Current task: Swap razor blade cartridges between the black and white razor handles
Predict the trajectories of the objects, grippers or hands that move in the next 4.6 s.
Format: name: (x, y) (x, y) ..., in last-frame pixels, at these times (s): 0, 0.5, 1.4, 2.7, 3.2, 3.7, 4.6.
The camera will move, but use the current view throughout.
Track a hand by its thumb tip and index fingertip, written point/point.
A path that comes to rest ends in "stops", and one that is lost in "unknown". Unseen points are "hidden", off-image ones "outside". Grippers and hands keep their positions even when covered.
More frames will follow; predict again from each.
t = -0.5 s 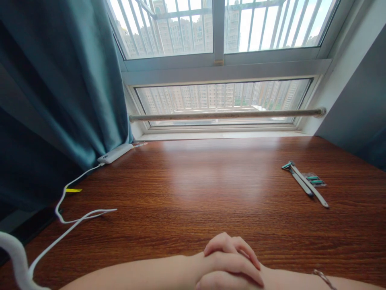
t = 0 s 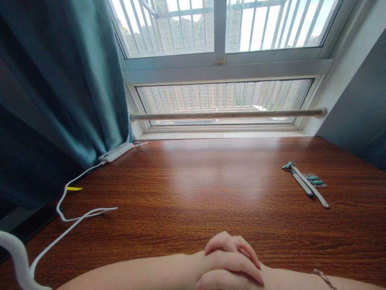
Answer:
black and silver razor handle: (301, 181) (301, 181) (301, 181) (301, 181) (301, 181) (300, 176) (223, 175)
long white toothbrush-like handle: (310, 185) (310, 185) (310, 185) (310, 185) (310, 185) (316, 184) (227, 184)
clear pack of spare cartridges: (315, 180) (315, 180) (315, 180) (315, 180) (315, 180) (325, 172) (268, 183)
black and green razor cartridge: (286, 166) (286, 166) (286, 166) (286, 166) (286, 166) (288, 165) (218, 163)
left hand: (221, 250)/(225, 245) (221, 245)/(224, 244) (228, 249)/(232, 242) (232, 231)/(245, 227) (298, 203)/(297, 201) (320, 191)/(319, 189) (223, 192)/(228, 191)

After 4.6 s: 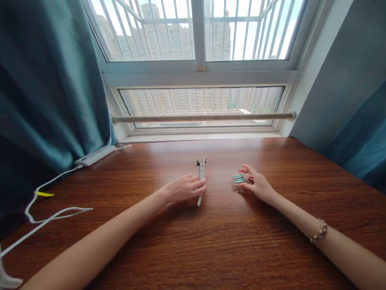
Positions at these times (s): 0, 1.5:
black and silver razor handle: (200, 174) (193, 179)
clear pack of spare cartridges: (239, 179) (215, 179)
black and green razor cartridge: (198, 163) (192, 173)
left hand: (199, 189)/(203, 189) (193, 195)/(197, 193)
right hand: (240, 183)/(241, 166) (206, 200)/(207, 186)

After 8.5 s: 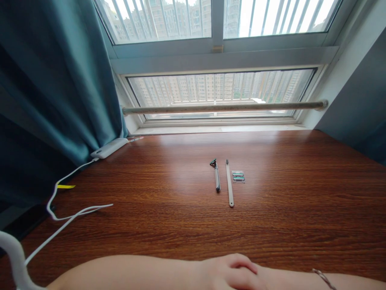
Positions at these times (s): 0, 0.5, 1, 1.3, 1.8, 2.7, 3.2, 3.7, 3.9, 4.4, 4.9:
black and silver razor handle: (217, 179) (217, 179) (217, 179) (217, 179) (217, 175) (217, 174) (219, 175) (234, 188) (235, 192) (216, 200) (219, 198)
long white toothbrush-like handle: (230, 184) (230, 184) (230, 184) (230, 184) (229, 176) (231, 172) stops
black and green razor cartridge: (213, 163) (213, 163) (213, 163) (213, 163) (213, 163) (212, 162) (214, 163) (231, 165) (230, 164) (210, 170) (232, 188)

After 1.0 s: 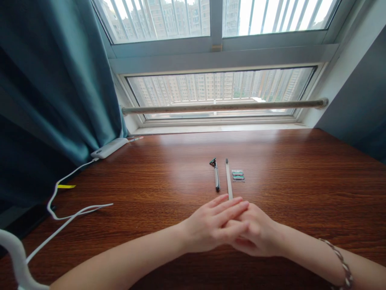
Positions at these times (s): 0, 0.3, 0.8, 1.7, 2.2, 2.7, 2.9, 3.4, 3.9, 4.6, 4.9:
black and silver razor handle: (217, 178) (217, 178) (216, 174) (216, 173) (218, 174) (233, 187) (235, 191) (215, 200) (218, 197) (221, 198) (221, 199)
long white toothbrush-like handle: (229, 182) (229, 182) (228, 175) (230, 171) stops
black and green razor cartridge: (212, 162) (212, 162) (212, 162) (212, 162) (214, 163) (230, 164) (230, 163) (210, 169) (232, 187) (234, 191) (234, 192)
left hand: (234, 236)/(247, 229) (218, 193)/(224, 177) (217, 192)/(225, 185) (217, 192)/(224, 186) (218, 195)/(226, 187) (228, 223)/(241, 222) (220, 204)/(225, 194) (218, 189)/(220, 193) (219, 187)/(225, 206) (223, 191)/(221, 209) (223, 192)/(221, 210)

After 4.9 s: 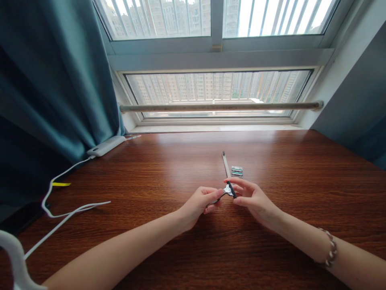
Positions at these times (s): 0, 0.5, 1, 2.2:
black and silver razor handle: (220, 197) (218, 196) (213, 197) (209, 193)
black and green razor cartridge: (232, 190) (233, 188) (234, 183) (224, 199)
left hand: (222, 189)/(219, 208) (221, 188)/(218, 207) (215, 184)/(218, 203) (210, 176)/(215, 194)
right hand: (232, 202)/(227, 181) (234, 200)/(231, 181) (236, 193)/(231, 179) (226, 209)/(223, 195)

